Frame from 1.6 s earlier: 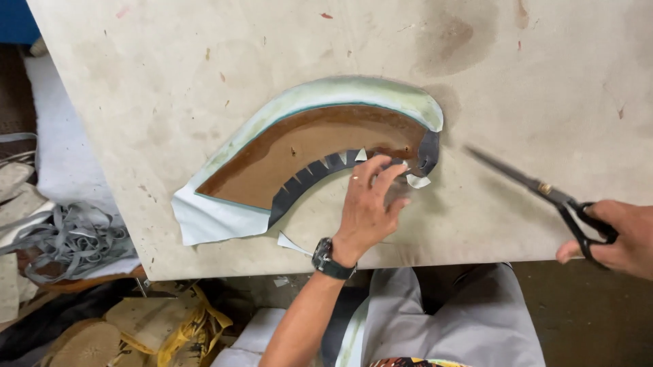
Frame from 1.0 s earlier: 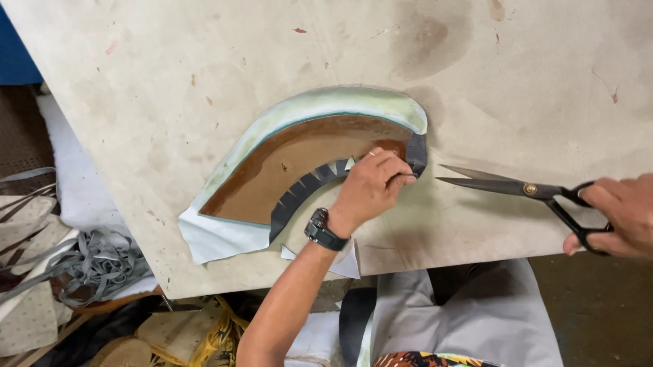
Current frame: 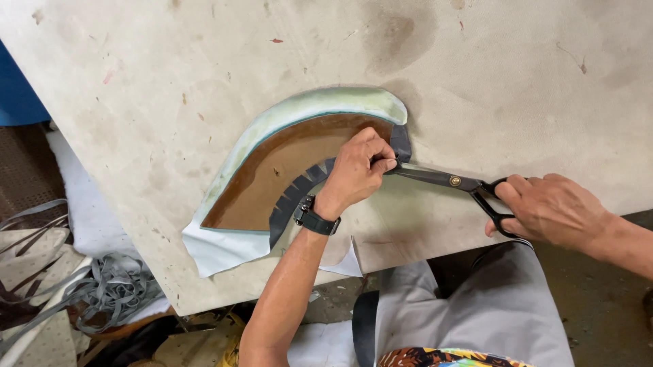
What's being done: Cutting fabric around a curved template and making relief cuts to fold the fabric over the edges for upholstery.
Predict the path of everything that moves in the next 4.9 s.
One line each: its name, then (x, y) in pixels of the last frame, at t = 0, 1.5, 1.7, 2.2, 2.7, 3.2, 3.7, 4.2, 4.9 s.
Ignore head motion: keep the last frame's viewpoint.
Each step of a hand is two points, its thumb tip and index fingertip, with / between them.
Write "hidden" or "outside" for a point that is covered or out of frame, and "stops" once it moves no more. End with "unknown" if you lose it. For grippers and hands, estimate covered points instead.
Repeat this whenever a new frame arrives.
large black-handled scissors: (459, 182) (550, 118) stops
left hand: (390, 156)/(389, 162) (401, 256)/(409, 259) (365, 191)/(370, 177) (398, 164)/(379, 163) (393, 159)/(378, 161) (399, 168)/(381, 166) (396, 158)/(382, 151) (405, 163)/(393, 144) (400, 161)/(391, 164)
right hand: (484, 231)/(512, 194) (429, 161)/(390, 151) (418, 157)/(406, 159) (411, 156)/(416, 157) (421, 158)/(417, 162) (419, 156)/(418, 159) (415, 144)/(405, 140) (424, 144)/(416, 145) (417, 139)/(423, 144)

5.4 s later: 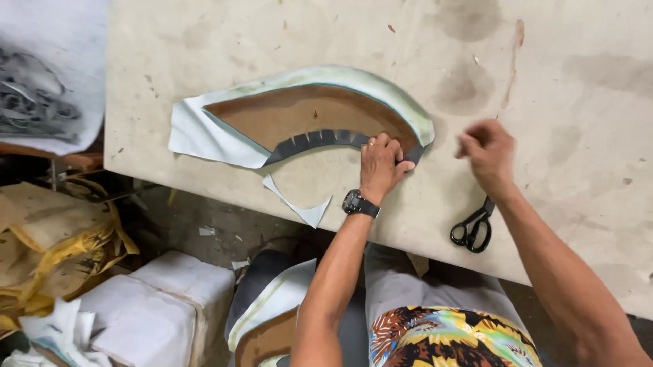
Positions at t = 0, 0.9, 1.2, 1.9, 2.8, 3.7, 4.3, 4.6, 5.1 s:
large black-handled scissors: (483, 214) (483, 214) (483, 214) (490, 205) (406, 234) (401, 214) (390, 235) (376, 238) (363, 239)
left hand: (412, 168)/(397, 158) (343, 210)/(344, 209) (360, 183)/(359, 181) (401, 160)/(400, 166) (390, 167)/(384, 172) (385, 166)/(383, 164) (363, 165)/(354, 163) (380, 175)/(378, 166) (371, 174)/(372, 176)
right hand: (454, 140)/(459, 134) (422, 190)/(427, 186) (424, 162)/(426, 168) (480, 241)/(497, 234) (394, 269)/(415, 254) (395, 252)/(413, 236) (377, 267)/(396, 257) (353, 264)/(379, 254) (335, 266)/(362, 256)

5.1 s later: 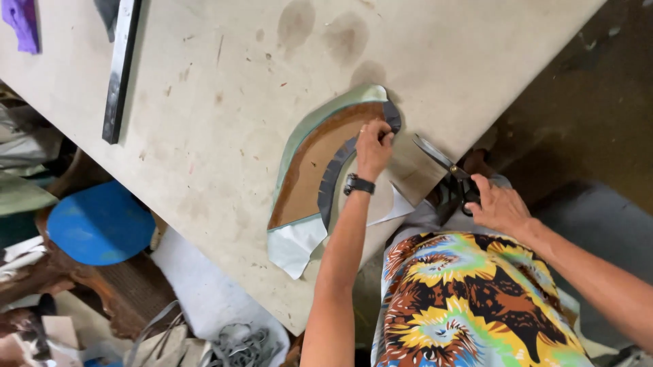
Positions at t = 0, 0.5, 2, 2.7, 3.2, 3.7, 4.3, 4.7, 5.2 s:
large black-handled scissors: (453, 169) (439, 170) (426, 84) (443, 174) (427, 143) (482, 6) (473, 3) stops
curved brown template with grey fabric: (318, 156) (317, 163) (319, 164) (319, 163) (319, 159) (319, 160) (316, 167) (298, 154) (361, 147)
left hand: (387, 136)/(388, 136) (385, 125)/(376, 127) (386, 124)/(379, 131) (387, 129)/(386, 115) (394, 123)/(395, 119) (375, 223)/(390, 237) (337, 173)/(349, 168) (297, 174)/(304, 177) (339, 150)/(332, 145)
right hand: (469, 210)/(474, 179) (456, 205)/(460, 173) (423, 113)/(428, 114) (459, 211)/(470, 186) (457, 176)/(465, 164) (490, 52)/(507, 44) (309, 145)/(298, 139) (335, 126)/(343, 117) (433, 155)/(433, 153)

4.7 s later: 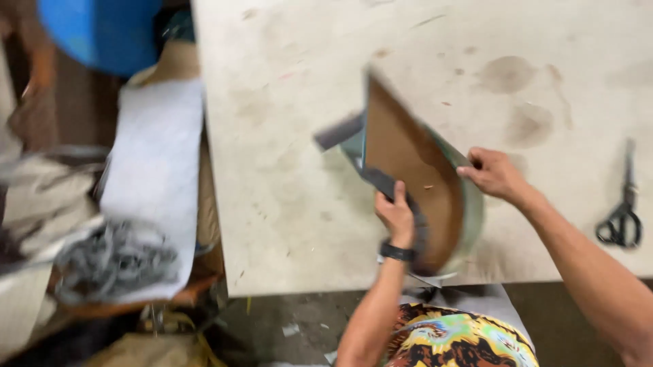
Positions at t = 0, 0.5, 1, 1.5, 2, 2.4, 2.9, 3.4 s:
curved brown template with grey fabric: (413, 168) (451, 206) (455, 201) (441, 202) (436, 205) (442, 206) (461, 205) (453, 207)
left hand: (396, 181)/(394, 187) (431, 192)/(425, 180) (503, 222)/(513, 187) (482, 223)/(504, 192) (481, 222)/(500, 193) (487, 220)/(495, 207) (521, 241)/(498, 206) (505, 214)/(509, 214)
right hand: (458, 176)/(469, 175) (491, 262)/(487, 258) (516, 216)/(512, 224) (522, 219)/(519, 226) (535, 213)/(531, 222) (554, 222)/(548, 228) (551, 219)/(535, 217) (537, 205)/(534, 207)

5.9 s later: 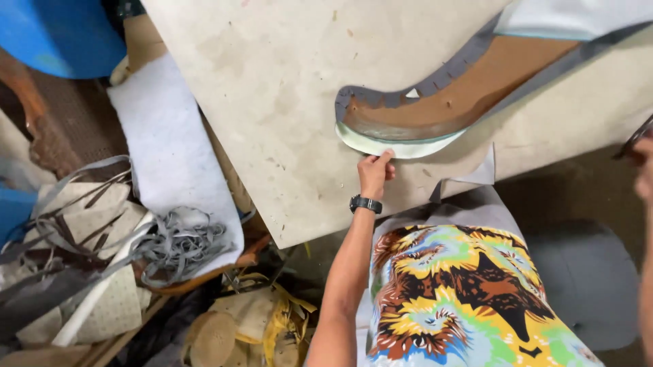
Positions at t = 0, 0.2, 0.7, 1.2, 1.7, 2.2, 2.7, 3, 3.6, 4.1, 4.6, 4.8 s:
large black-handled scissors: (637, 138) (545, 193) (420, 203) (417, 191) (418, 191) (410, 198) (378, 191) (376, 190) (373, 192) (367, 206) (395, 190) (401, 186)
curved brown template with grey fabric: (471, 87) (481, 81) (471, 95) (472, 90) (471, 90) (474, 90) (462, 101) (461, 104) (460, 104) (465, 96) (474, 93) (470, 98)
left hand: (393, 152)/(392, 161) (395, 149)/(393, 159) (398, 149)/(393, 157) (399, 149)/(396, 158) (399, 150)/(396, 158) (392, 146)/(388, 155) (388, 150)/(377, 159) (388, 152)/(377, 160) (387, 154)/(377, 160) (374, 147)/(367, 155) (377, 147)/(374, 154) (377, 148)/(373, 153)
right hand: (636, 163)/(649, 161) (521, 221)/(525, 214) (411, 235)/(420, 236) (409, 223)/(421, 225) (410, 223)/(424, 226) (396, 231)/(404, 233) (348, 206)/(355, 214) (348, 203)/(355, 212) (349, 204)/(355, 214) (349, 219)/(356, 228) (388, 216)/(397, 219) (394, 216)/(405, 217)

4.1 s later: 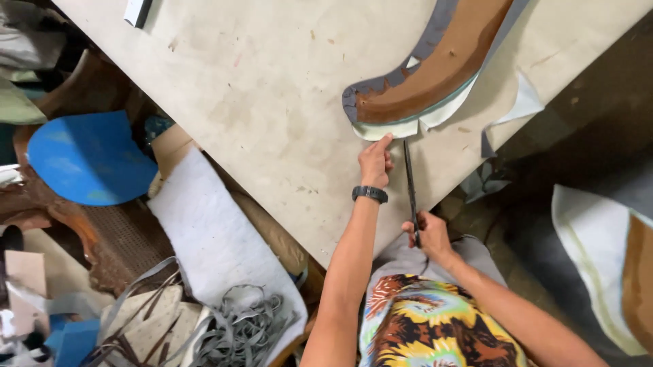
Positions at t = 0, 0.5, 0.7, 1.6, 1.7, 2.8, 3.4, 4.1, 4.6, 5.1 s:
large black-handled scissors: (411, 191) (436, 167) (439, 162) (390, 175) (389, 175) (392, 188) (403, 172) (382, 190) stops
curved brown template with grey fabric: (459, 45) (466, 39) (465, 45) (458, 54) (459, 53) (456, 54) (457, 49) (456, 57) (447, 75) (448, 79)
left hand: (392, 135)/(389, 147) (396, 136)/(395, 144) (396, 136)/(395, 144) (384, 140)/(382, 148) (385, 141)/(382, 147) (374, 138)/(374, 144) (376, 138)/(376, 142) (372, 150)/(372, 154) (378, 153)/(378, 160) (379, 154)/(376, 161)
right hand: (399, 218)/(411, 227) (439, 200)/(451, 200) (446, 197)/(459, 195) (370, 198)/(377, 212) (368, 198)/(377, 211) (383, 219)/(394, 224) (399, 205)/(414, 208) (368, 218)/(372, 231) (363, 214)/(371, 225) (359, 214)/(368, 224)

